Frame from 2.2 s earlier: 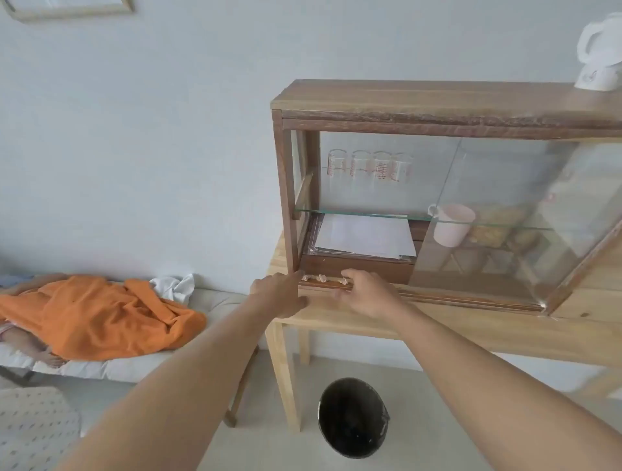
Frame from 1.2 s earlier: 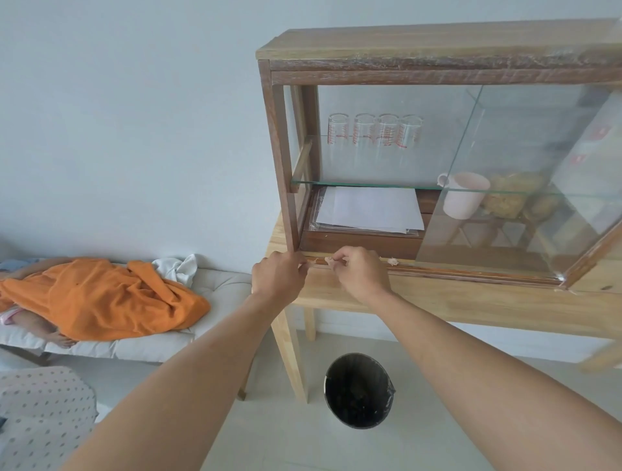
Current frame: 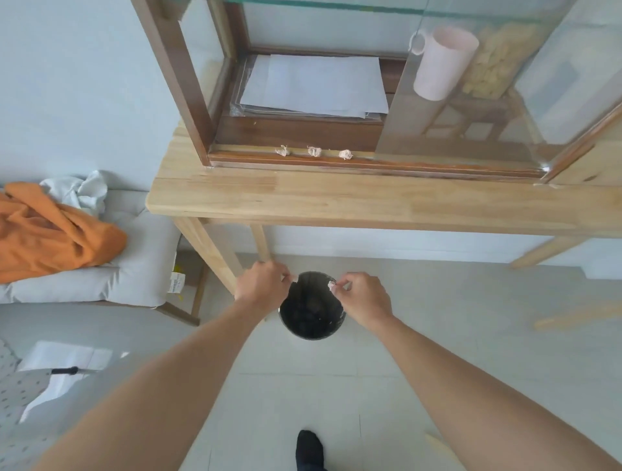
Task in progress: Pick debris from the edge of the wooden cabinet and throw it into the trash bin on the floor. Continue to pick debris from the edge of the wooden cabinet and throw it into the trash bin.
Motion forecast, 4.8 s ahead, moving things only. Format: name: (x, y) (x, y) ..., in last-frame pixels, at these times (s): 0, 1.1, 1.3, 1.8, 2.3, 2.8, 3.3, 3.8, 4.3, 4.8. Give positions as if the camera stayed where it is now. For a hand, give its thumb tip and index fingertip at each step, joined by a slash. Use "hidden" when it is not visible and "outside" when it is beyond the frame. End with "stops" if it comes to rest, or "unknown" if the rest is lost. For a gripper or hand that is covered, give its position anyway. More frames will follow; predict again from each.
small crumpled paper scrap: (283, 151) (283, 151) (283, 151) (283, 151) (283, 151) (273, 154) (277, 168) (288, 240) (288, 268) hidden
small crumpled paper scrap: (315, 151) (315, 151) (315, 151) (315, 151) (313, 151) (319, 159) (340, 196) (332, 247) (343, 270) hidden
left hand: (288, 271)/(288, 275) (272, 266)/(268, 252) (257, 253)/(253, 235) (246, 184)/(245, 165) (284, 155)/(283, 146) (276, 148)/(279, 151) (283, 164)/(287, 171) (280, 236)/(283, 238) (294, 265)/(295, 268) (295, 265)/(296, 257)
right hand: (333, 282)/(335, 291) (336, 280)/(340, 268) (330, 267)/(336, 253) (315, 192)/(319, 181) (312, 153)/(315, 141) (323, 160)/(321, 167) (340, 191)/(341, 203) (334, 247)/(334, 251) (343, 267)/(346, 274) (338, 268)/(340, 266)

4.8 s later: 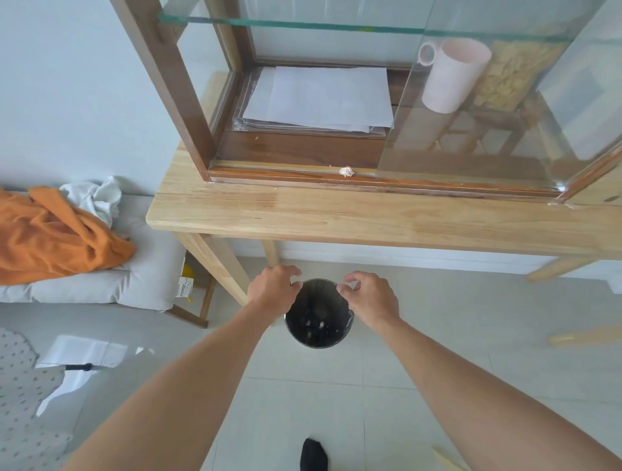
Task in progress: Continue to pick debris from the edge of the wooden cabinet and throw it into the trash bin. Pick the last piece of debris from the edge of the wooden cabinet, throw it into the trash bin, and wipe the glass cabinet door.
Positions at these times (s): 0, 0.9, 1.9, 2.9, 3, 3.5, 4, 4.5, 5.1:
small crumpled paper scrap: (347, 172) (347, 172) (343, 173) (342, 303) (338, 303) (317, 318) hidden hidden hidden
sliding glass cabinet door: (510, 53) (510, 53) (510, 53) (510, 53) (510, 53) (510, 53) (510, 53) (510, 53) (562, 57)
left hand: (297, 278)/(299, 269) (288, 269)/(288, 243) (300, 190)/(297, 170) (283, 297)/(283, 279) (280, 304)/(279, 289) (273, 302)/(271, 293) (266, 302)/(267, 284) (208, 225)/(208, 189) (208, 138)/(107, 11)
right hand: (340, 283)/(343, 280) (351, 275)/(355, 262) (344, 170)/(342, 163) (343, 307)/(343, 304) (339, 305)/(339, 303) (337, 288)/(344, 280) (349, 296)/(359, 283) (372, 209)/(385, 183) (480, 114)/outside

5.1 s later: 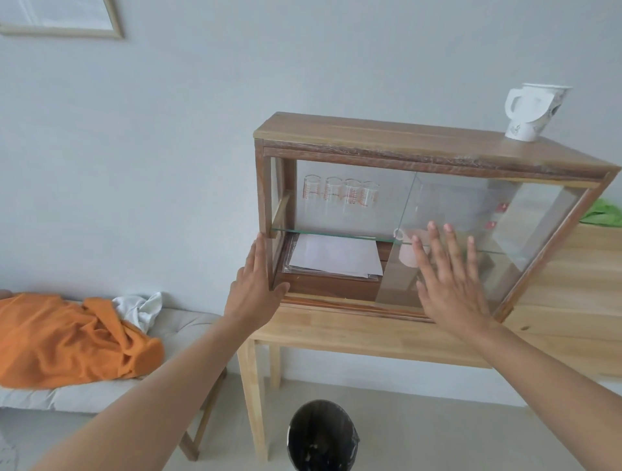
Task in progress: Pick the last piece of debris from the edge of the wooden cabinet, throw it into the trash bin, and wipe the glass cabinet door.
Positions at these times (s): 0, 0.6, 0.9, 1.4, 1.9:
sliding glass cabinet door: (468, 248) (440, 249) (383, 242) (340, 235) (339, 237)
left hand: (287, 284)/(259, 233) (277, 292)/(259, 233) (275, 292)/(258, 232) (273, 292)/(258, 231) (268, 289)/(260, 233)
right hand: (426, 279)/(423, 233) (398, 268)/(400, 222) (354, 263)/(349, 215) (313, 258)/(303, 210) (316, 253)/(299, 210)

